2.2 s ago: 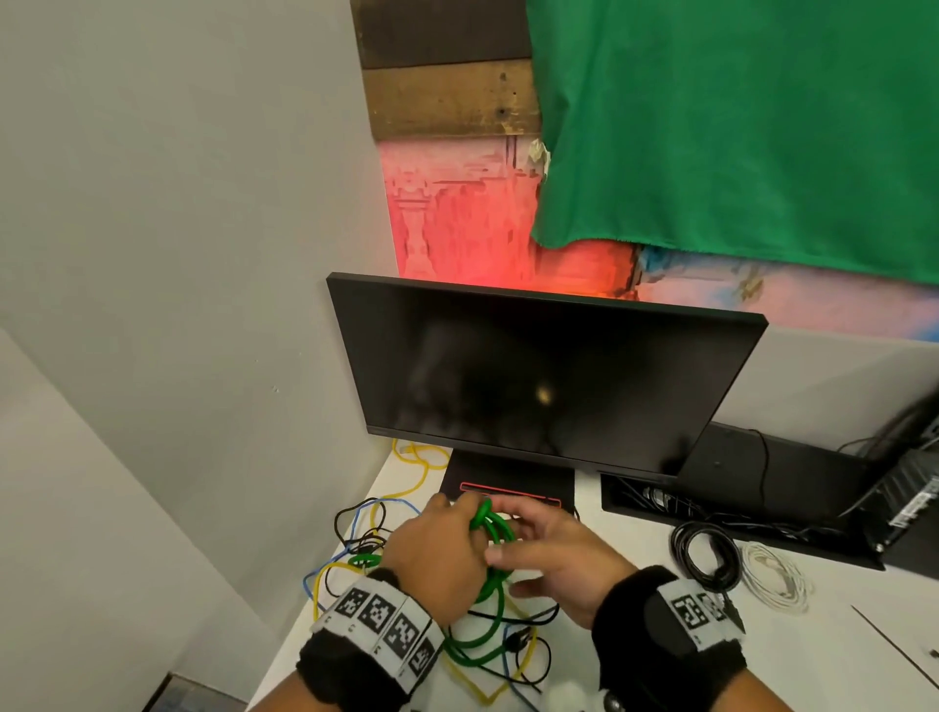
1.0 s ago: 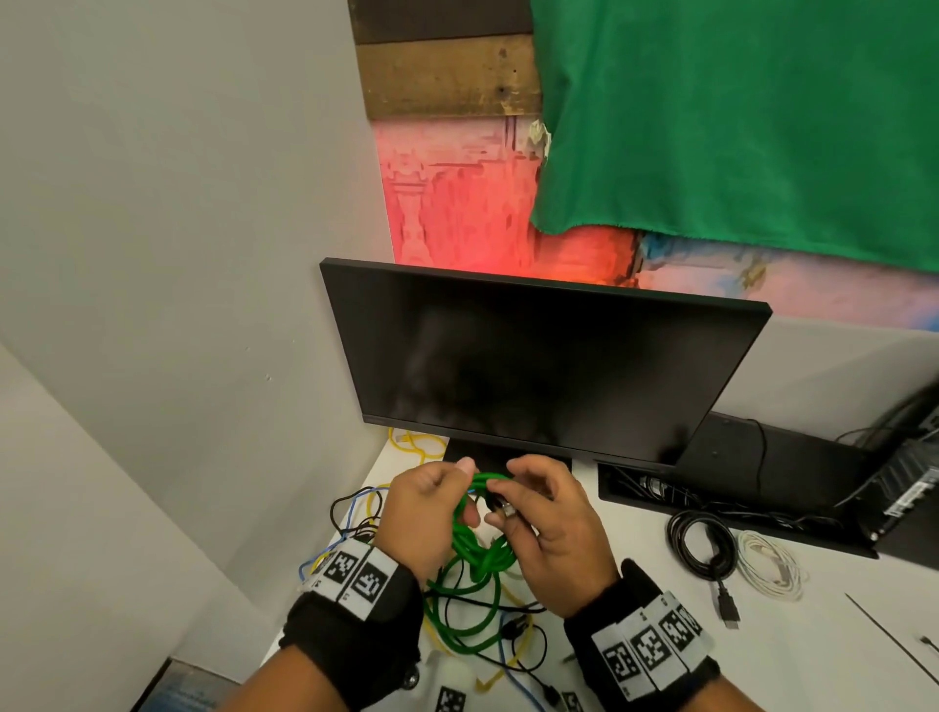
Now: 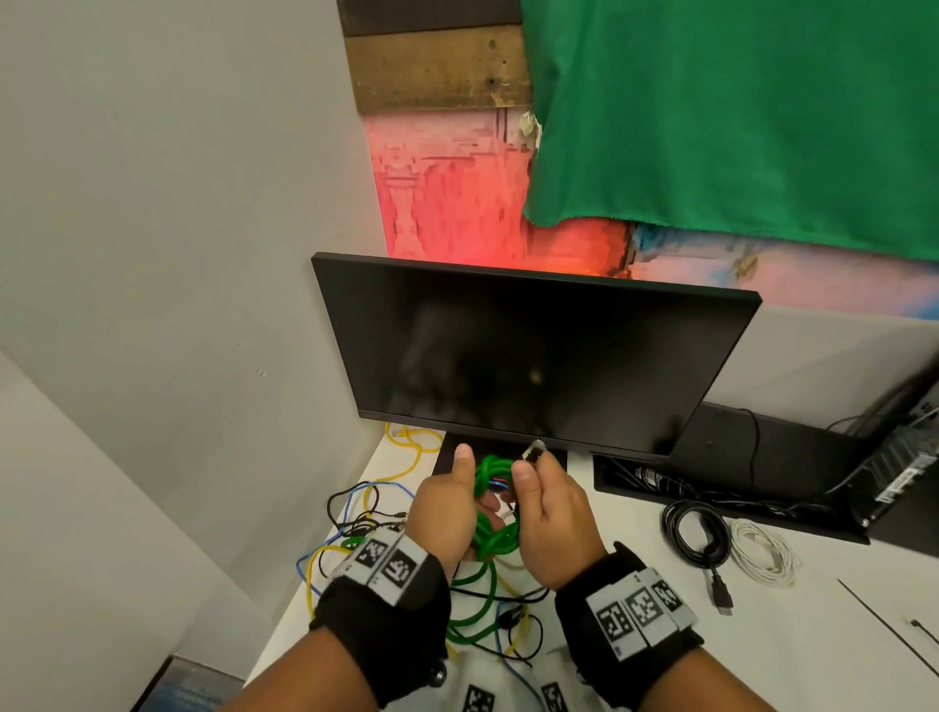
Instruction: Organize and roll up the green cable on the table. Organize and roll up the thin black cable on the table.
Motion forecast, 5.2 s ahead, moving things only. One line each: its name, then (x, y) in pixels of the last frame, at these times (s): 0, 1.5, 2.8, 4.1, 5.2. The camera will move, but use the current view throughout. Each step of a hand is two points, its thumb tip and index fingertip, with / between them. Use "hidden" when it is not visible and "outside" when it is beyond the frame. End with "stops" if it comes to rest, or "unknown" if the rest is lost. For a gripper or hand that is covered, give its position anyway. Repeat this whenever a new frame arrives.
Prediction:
small coiled green cable: (496, 508) (540, 595) (626, 531) stops
thin black cable: hidden hidden (457, 672) (465, 578) (448, 509)
left hand: (457, 440)/(494, 502) (558, 519)/(537, 560) (465, 634)/(473, 597) (477, 504)/(452, 547) (413, 474)/(423, 504)
right hand: (525, 462)/(514, 487) (568, 571)/(560, 582) (631, 578)/(630, 570) (451, 535)/(439, 514) (445, 544)/(454, 481)

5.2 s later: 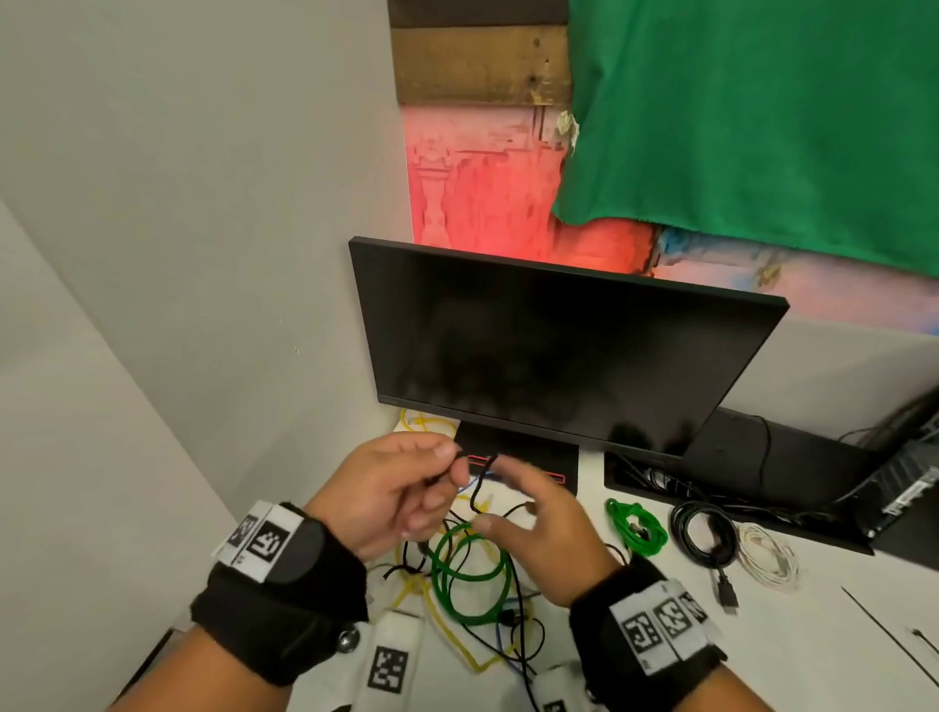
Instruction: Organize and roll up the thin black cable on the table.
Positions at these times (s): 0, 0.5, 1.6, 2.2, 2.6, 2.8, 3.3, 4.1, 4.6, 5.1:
thin black cable: (478, 487) (432, 528) (503, 514) (479, 515) (483, 520) (459, 488) (450, 497) (474, 498) (400, 459) (431, 467)
left hand: (451, 450)/(460, 479) (440, 464)/(454, 490) (508, 519)/(492, 502) (472, 489)/(460, 497) (490, 471)/(496, 502) (433, 433)/(442, 461) (470, 453)/(470, 460) (468, 447)/(501, 478) (382, 410)/(390, 439) (439, 434)/(456, 451)
right hand: (472, 522)/(481, 464) (435, 573)/(440, 579) (518, 474)/(525, 516) (492, 489)/(493, 541) (496, 480)/(487, 523) (502, 490)/(514, 516) (445, 561)/(455, 578) (512, 445)/(494, 481) (552, 495)/(562, 499) (442, 559)/(450, 568)

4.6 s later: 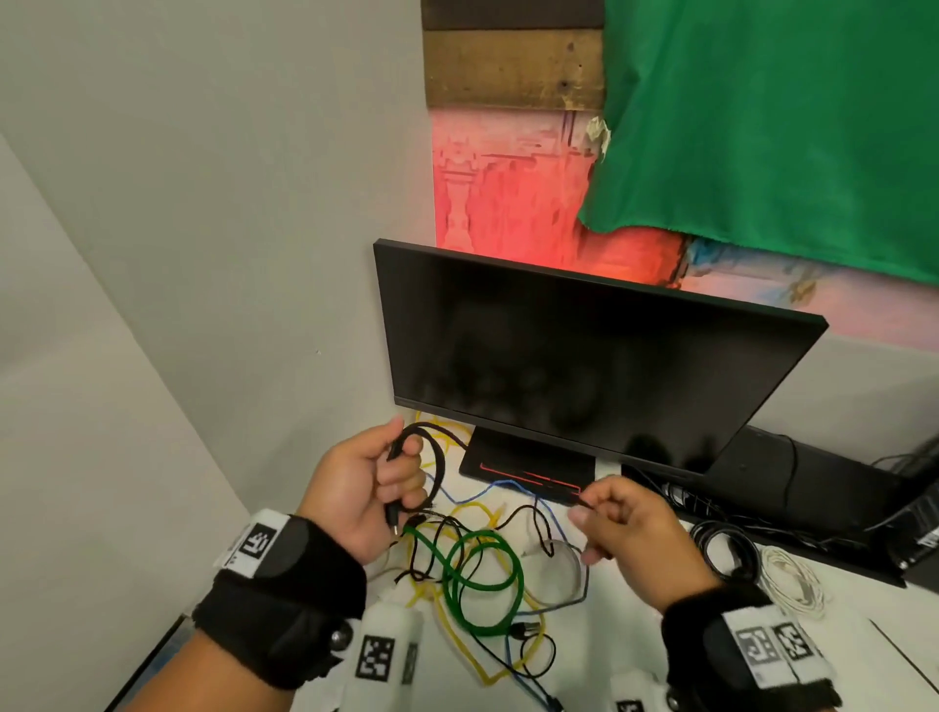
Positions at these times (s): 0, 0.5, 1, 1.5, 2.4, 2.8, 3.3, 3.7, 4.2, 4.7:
thin black cable: (418, 467) (450, 477) (458, 487) (431, 455) (448, 504) (465, 487) (425, 440) (438, 421) (420, 460) (463, 448)
left hand: (402, 416)/(409, 446) (459, 443)/(475, 461) (447, 438)/(461, 480) (410, 420)/(454, 437) (456, 474)/(433, 515) (453, 442)/(448, 479) (405, 391)/(414, 422) (432, 387)/(455, 390) (420, 436)/(428, 453) (476, 453)/(485, 447)
right hand: (571, 510)/(581, 515) (459, 573)/(466, 581) (524, 492)/(539, 520) (555, 525)/(554, 543) (564, 504)/(565, 505) (591, 474)/(576, 481) (605, 464)/(605, 474) (464, 578)/(474, 597) (622, 452)/(614, 460) (465, 562)/(494, 599)

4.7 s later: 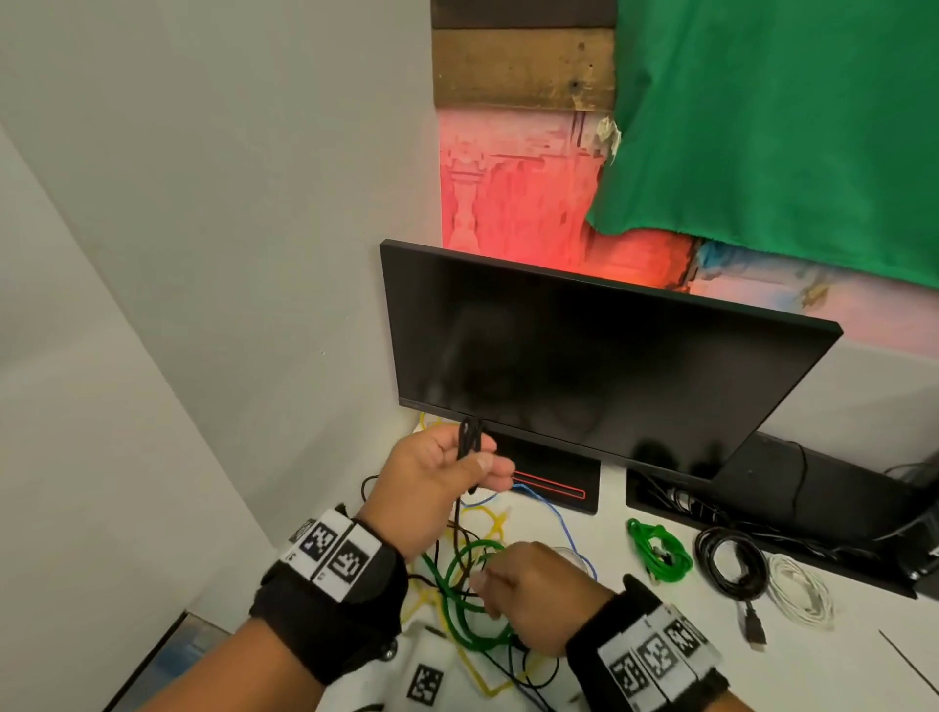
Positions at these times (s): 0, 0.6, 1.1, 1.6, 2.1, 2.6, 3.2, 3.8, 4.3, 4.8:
thin black cable: (468, 452) (500, 524) (500, 520) (442, 479) (417, 424) (444, 455) (491, 550) (416, 482) (439, 492) (451, 477)
left hand: (482, 459)/(490, 452) (494, 464)/(508, 511) (498, 453)/(508, 503) (424, 419)/(424, 464) (379, 369)/(404, 405) (418, 397)/(446, 437) (509, 495)/(491, 537) (428, 439)/(404, 475) (440, 431)/(436, 480) (437, 410)/(448, 462)
right hand: (469, 569)/(498, 606) (531, 460)/(509, 504) (522, 454)/(497, 511) (546, 535)/(547, 523) (590, 543)/(591, 541) (573, 483)/(575, 492) (473, 570)/(482, 585) (605, 540)/(636, 550) (610, 507)/(641, 541) (527, 516)/(530, 529)

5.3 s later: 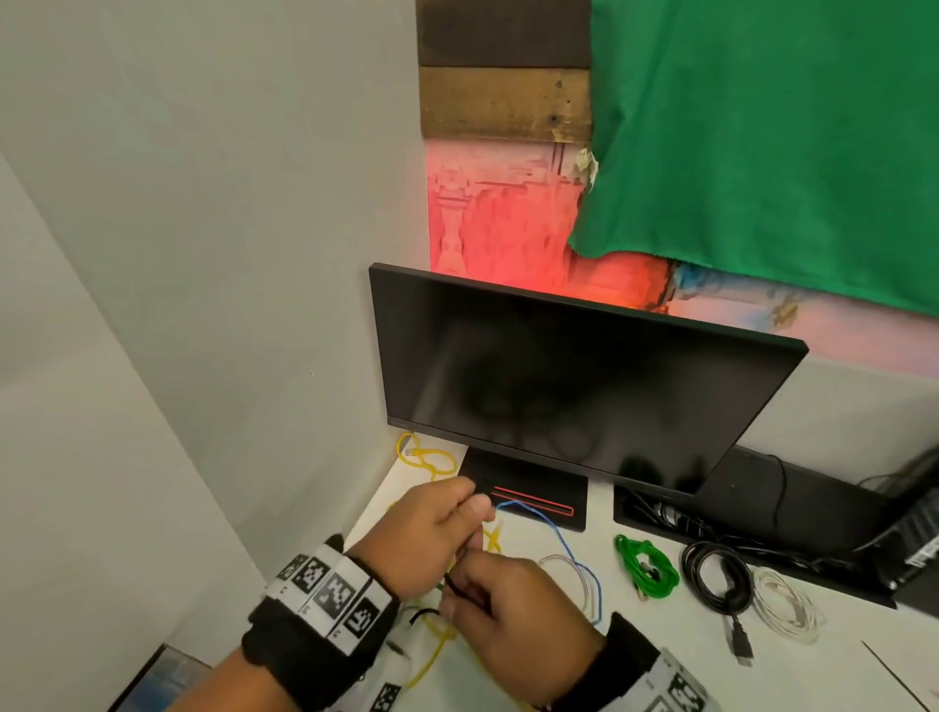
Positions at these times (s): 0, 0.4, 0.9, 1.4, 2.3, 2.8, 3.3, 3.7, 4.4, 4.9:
thin black cable: (458, 580) (476, 554) (411, 496) (449, 511) (485, 573) (489, 570) (481, 556) (482, 558) (493, 540) (459, 548)
left hand: (483, 497)/(483, 523) (494, 508)/(479, 553) (423, 454)/(411, 495) (443, 453)/(455, 497) (485, 513)/(498, 574) (489, 500)/(488, 557) (472, 485)/(479, 542) (466, 491)/(478, 533) (496, 529)/(499, 541) (462, 516)/(481, 495)
right hand: (440, 606)/(464, 601) (505, 530)/(529, 543) (529, 628)/(534, 628) (595, 492)/(602, 519) (516, 513)/(527, 530) (523, 520)/(517, 535) (510, 510)/(486, 518) (533, 504)/(536, 497) (504, 545)/(512, 558) (616, 476)/(633, 492)

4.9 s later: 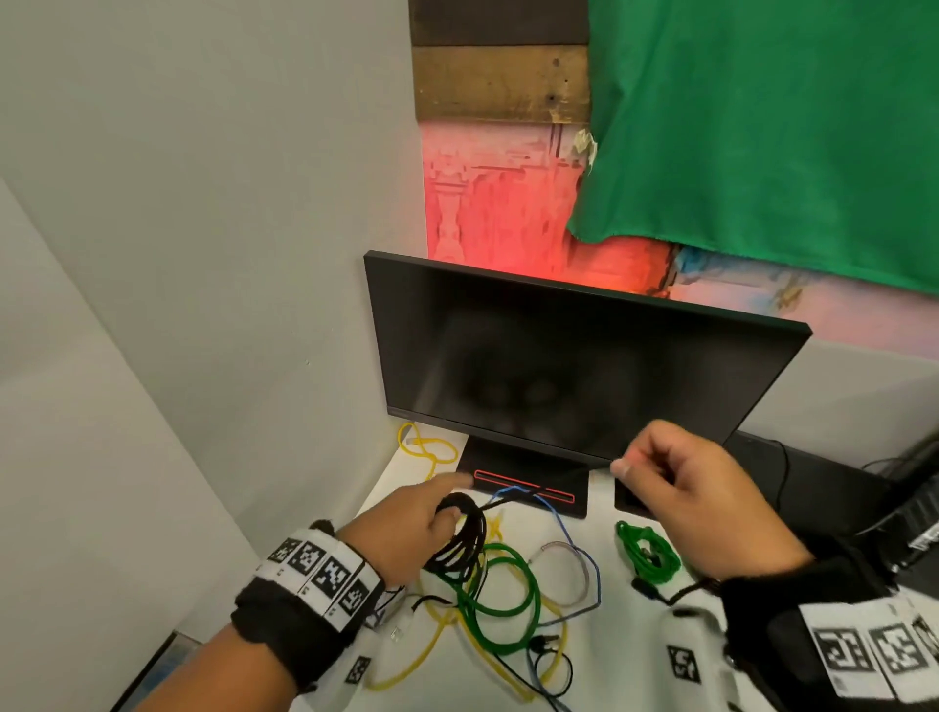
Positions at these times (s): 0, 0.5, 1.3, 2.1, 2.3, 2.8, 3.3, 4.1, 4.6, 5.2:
thin black cable: (458, 536) (492, 539) (502, 528) (501, 518) (478, 504) (491, 575) (504, 559) (493, 556) (503, 564) (492, 535)
left hand: (460, 504)/(480, 482) (494, 494)/(502, 500) (499, 490)/(507, 500) (500, 500)/(505, 495) (461, 479)/(471, 478) (476, 568)/(518, 526) (521, 540)/(527, 519) (502, 542)/(494, 535) (514, 556)/(501, 525) (496, 532)/(502, 518)
right hand: (614, 462)/(632, 478) (510, 530)/(498, 541) (526, 502)/(519, 491) (512, 516)/(515, 541) (556, 504)/(556, 517) (564, 508)/(572, 528) (527, 521)/(522, 535) (503, 544)/(504, 497) (515, 562)/(501, 498) (490, 535)/(494, 531)

